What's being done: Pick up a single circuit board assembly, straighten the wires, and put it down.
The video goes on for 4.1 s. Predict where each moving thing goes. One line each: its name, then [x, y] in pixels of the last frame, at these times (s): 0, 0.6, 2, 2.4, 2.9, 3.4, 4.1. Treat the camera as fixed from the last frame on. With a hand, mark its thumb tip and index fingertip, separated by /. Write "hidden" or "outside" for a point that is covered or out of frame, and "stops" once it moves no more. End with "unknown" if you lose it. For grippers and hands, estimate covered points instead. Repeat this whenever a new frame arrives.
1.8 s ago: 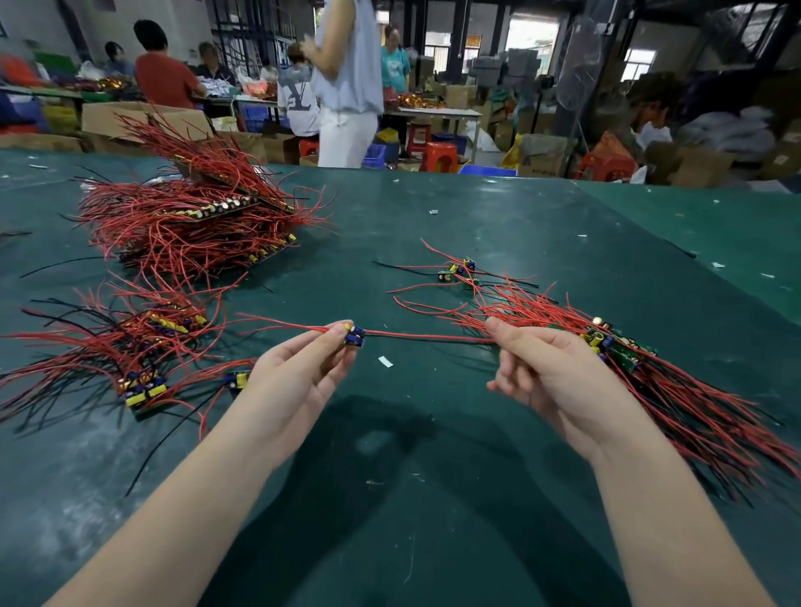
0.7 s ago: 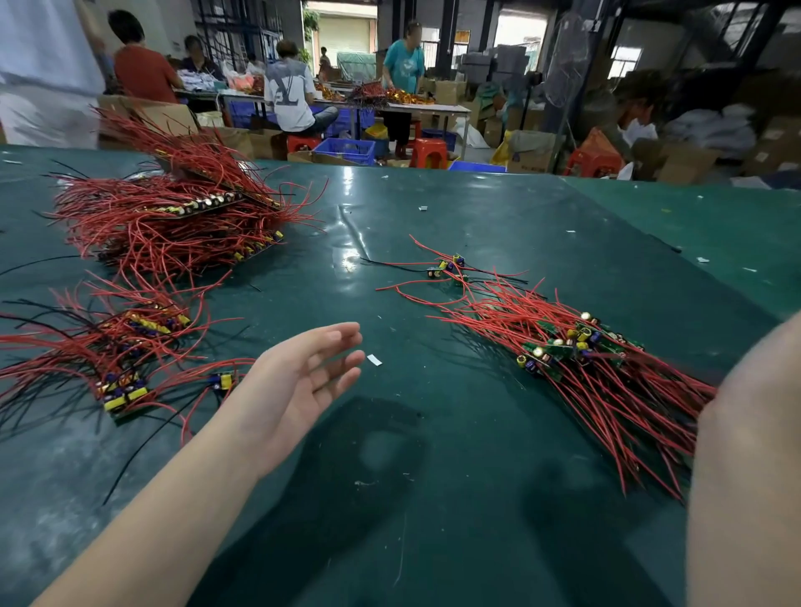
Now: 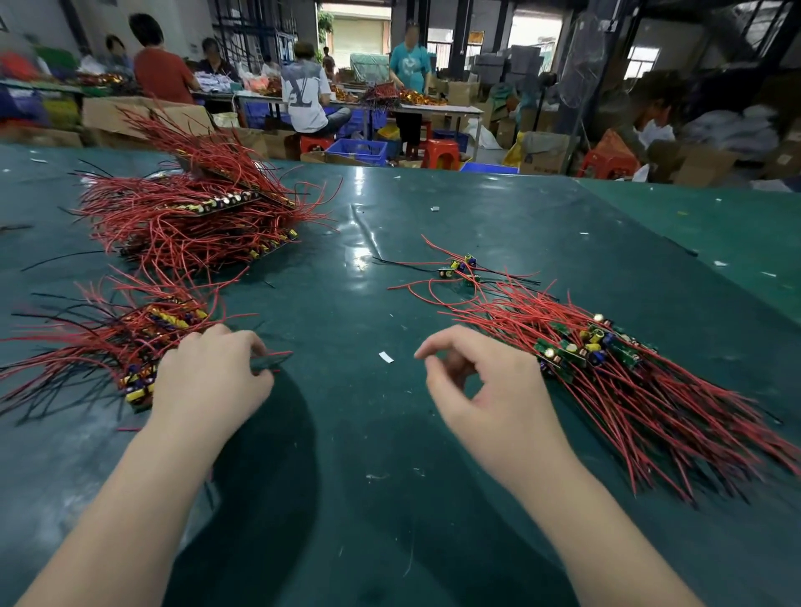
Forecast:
small circuit board with red and black wires: [238, 385] [236, 395] [403, 399] [406, 389] [403, 396] [405, 397] [387, 410]
left hand: [264, 364]/[263, 345] [261, 374]/[282, 353] [394, 404]/[410, 344] [343, 343]/[375, 341] [406, 394]/[420, 386] [406, 402]/[416, 391] [419, 404]/[425, 389]
right hand: [430, 366]/[416, 366] [415, 384]/[400, 386] [403, 409]/[389, 373] [414, 382]/[405, 381] [407, 376]/[398, 376] [427, 359]/[424, 363] [423, 365]/[429, 370]

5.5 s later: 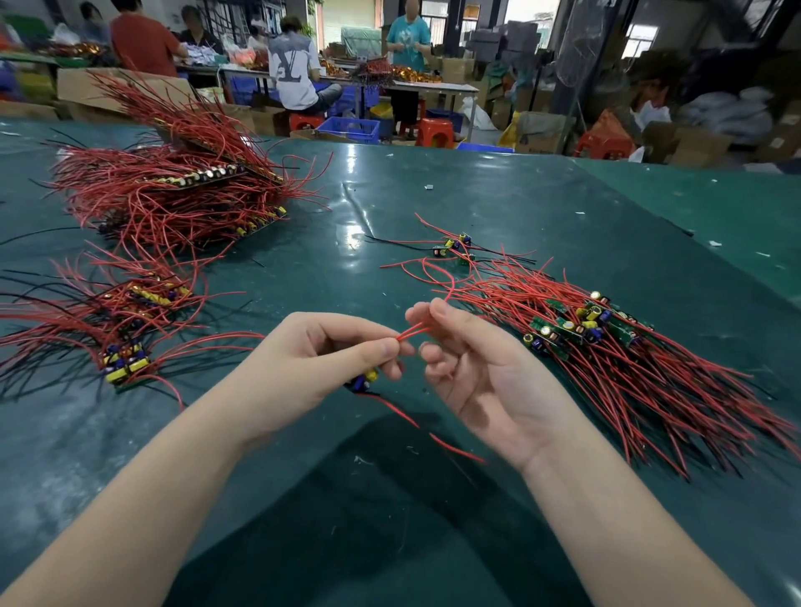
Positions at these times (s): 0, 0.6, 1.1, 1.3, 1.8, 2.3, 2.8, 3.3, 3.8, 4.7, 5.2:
small circuit board with red and black wires: [362, 379] [357, 413] [352, 440] [352, 438] [350, 445] [332, 461] [367, 414] [389, 391] [389, 408] [390, 415] [380, 398]
left hand: [399, 345]/[421, 348] [414, 353]/[423, 377] [408, 360]/[429, 391] [411, 359]/[434, 387] [408, 360]/[432, 388] [400, 367]/[413, 396] [391, 363]/[409, 375] [394, 376]/[402, 378] [400, 393]/[416, 400] [401, 411]/[425, 370] [394, 387]/[416, 310]
right hand: [434, 308]/[415, 311] [425, 331]/[429, 325] [447, 333]/[454, 302] [456, 311]/[454, 294] [433, 333]/[424, 296] [411, 352]/[399, 329] [440, 323]/[446, 310] [468, 304]/[481, 293] [481, 303]/[491, 293] [470, 320]/[484, 307] [471, 312]/[482, 296]

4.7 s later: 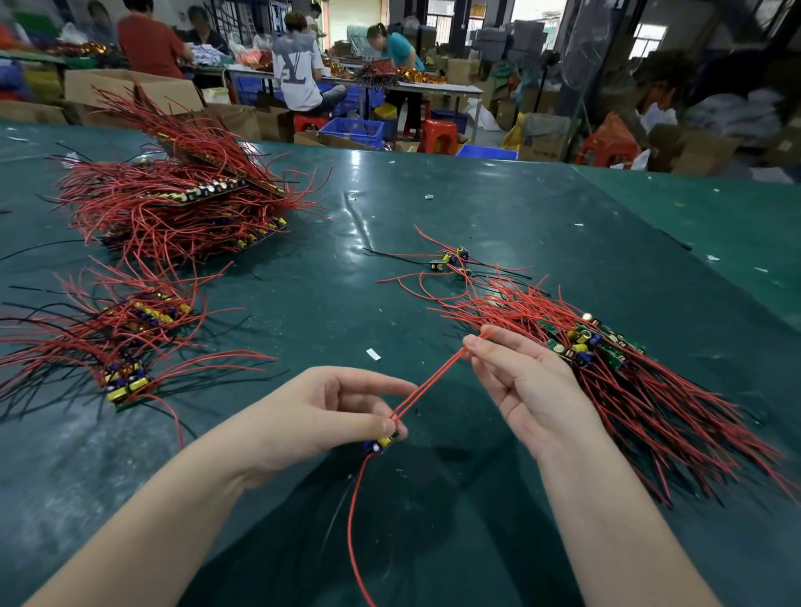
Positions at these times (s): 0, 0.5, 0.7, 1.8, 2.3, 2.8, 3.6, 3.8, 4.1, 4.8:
small circuit board with red and black wires: [383, 439] [373, 423] [379, 402] [380, 400] [384, 408] [393, 428] [417, 424] [419, 424] [420, 421] [415, 417]
left hand: [394, 437]/[417, 395] [386, 415]/[409, 338] [389, 390]/[394, 325] [357, 344]/[376, 335] [326, 318]/[349, 308] [346, 334]/[367, 325] [339, 332]/[354, 315] [335, 334]/[341, 311] [334, 329]/[334, 313] [330, 323]/[338, 309]
right hand: [464, 344]/[477, 331] [465, 338]/[476, 320] [451, 332]/[439, 322] [372, 395]/[364, 390] [369, 396]/[360, 399] [365, 383]/[350, 410] [369, 391]/[359, 414] [369, 390]/[359, 413] [371, 386]/[361, 411] [379, 372]/[345, 400]

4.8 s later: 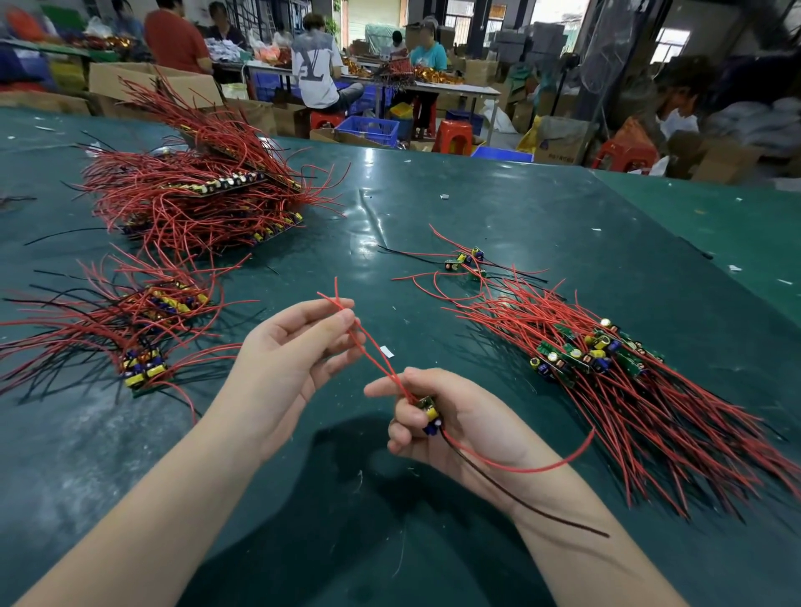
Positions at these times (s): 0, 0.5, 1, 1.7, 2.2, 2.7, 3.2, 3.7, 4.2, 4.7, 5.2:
small circuit board with red and black wires: [428, 415] [430, 416] [432, 422] [437, 418] [434, 425] [438, 422] [445, 420] [436, 401] [428, 373] [421, 363] [419, 364]
left hand: [347, 318]/[355, 305] [379, 344]/[385, 338] [372, 365]/[383, 335] [355, 325]/[371, 317] [344, 322]/[363, 311] [343, 312]/[364, 312] [352, 323]/[369, 310] [359, 323]/[365, 299] [433, 404]/[455, 418] [403, 371]/[419, 400] [400, 373]/[402, 394]
right hand: [393, 369]/[359, 396] [386, 377]/[364, 395] [387, 381]/[367, 393] [387, 382]/[363, 391] [382, 391]/[359, 399] [381, 382]/[361, 397] [399, 374]/[379, 392] [409, 355]/[378, 361] [429, 332]/[402, 318] [410, 372]/[406, 351] [412, 371]/[416, 349]

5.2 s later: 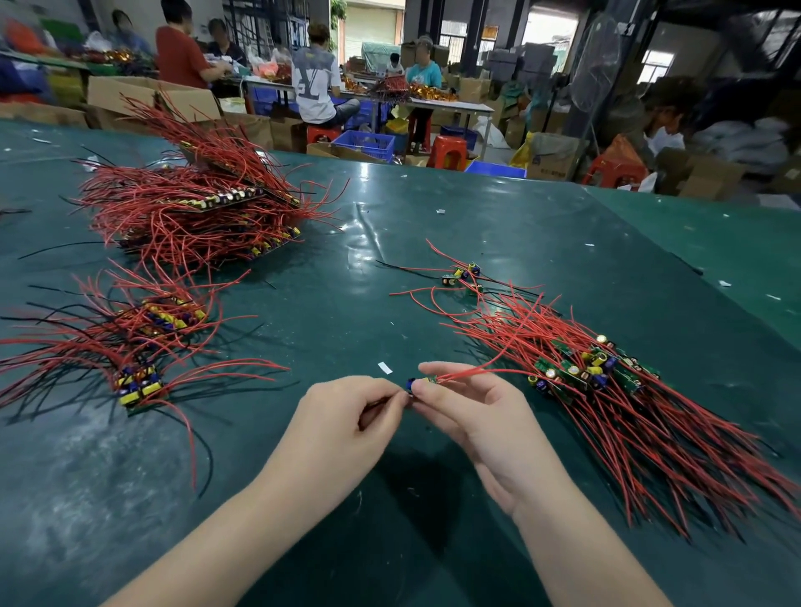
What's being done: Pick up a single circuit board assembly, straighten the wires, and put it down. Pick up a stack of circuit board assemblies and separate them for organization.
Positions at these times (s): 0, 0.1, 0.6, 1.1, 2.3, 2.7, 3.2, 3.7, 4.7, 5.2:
small circuit board with red and black wires: [419, 384] [421, 385] [418, 375] [423, 371] [420, 378] [443, 360] [457, 352] [488, 346] [625, 301] [604, 361]
left hand: [401, 393]/[402, 414] [404, 393]/[409, 411] [394, 383]/[414, 382] [398, 379]/[417, 397] [404, 388]/[406, 415] [393, 378]/[397, 407] [387, 377]/[382, 402] [390, 401]/[389, 425] [421, 456]/[437, 433] [385, 404]/[406, 410]
right hand: [413, 392]/[417, 369] [415, 388]/[418, 365] [432, 379]/[420, 362] [436, 379]/[422, 357] [424, 383]/[415, 358] [451, 370]/[439, 350] [451, 357]/[455, 340] [487, 345]/[486, 331] [621, 304]/[650, 282] [598, 363]/[591, 347]

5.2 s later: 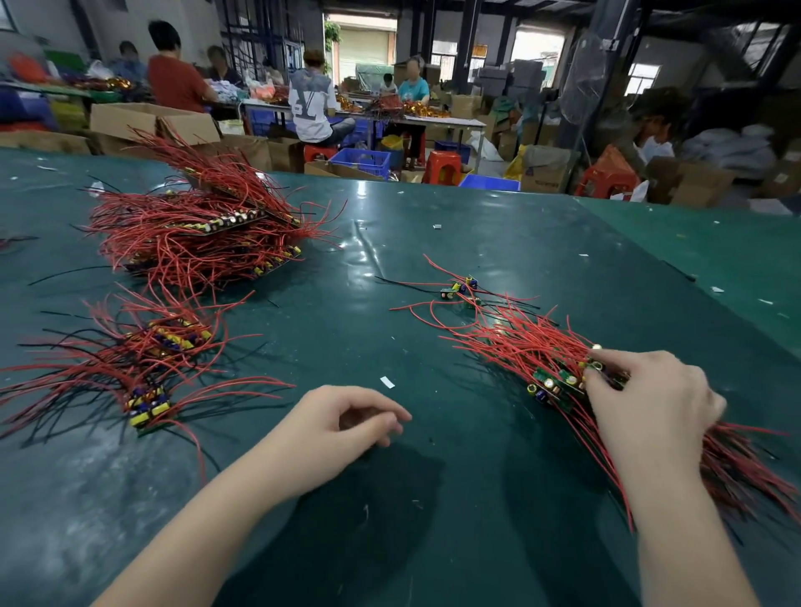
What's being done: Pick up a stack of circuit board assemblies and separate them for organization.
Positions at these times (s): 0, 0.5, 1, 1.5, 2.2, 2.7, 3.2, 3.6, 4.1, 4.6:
stack of joined wired circuit boards: [148, 405] [139, 410] [257, 414] [258, 404] [388, 420] [415, 393] [409, 418] [406, 414] [411, 426] [410, 414]
left hand: [389, 416]/[410, 422] [225, 385]/[237, 361] [354, 361]/[373, 345] [317, 395]/[321, 387] [374, 376]/[417, 349] [369, 369]/[376, 347] [405, 415]/[419, 406] [404, 422]/[405, 403] [408, 436]/[415, 415] [409, 424]/[405, 400]
right hand: [596, 371]/[589, 355] [556, 357]/[539, 346] [532, 365]/[508, 357] [472, 398]/[445, 396] [397, 419]/[406, 403] [437, 384]/[428, 372] [413, 404]/[414, 399] [423, 410]/[414, 397] [417, 425]/[415, 408] [429, 414]/[418, 397]

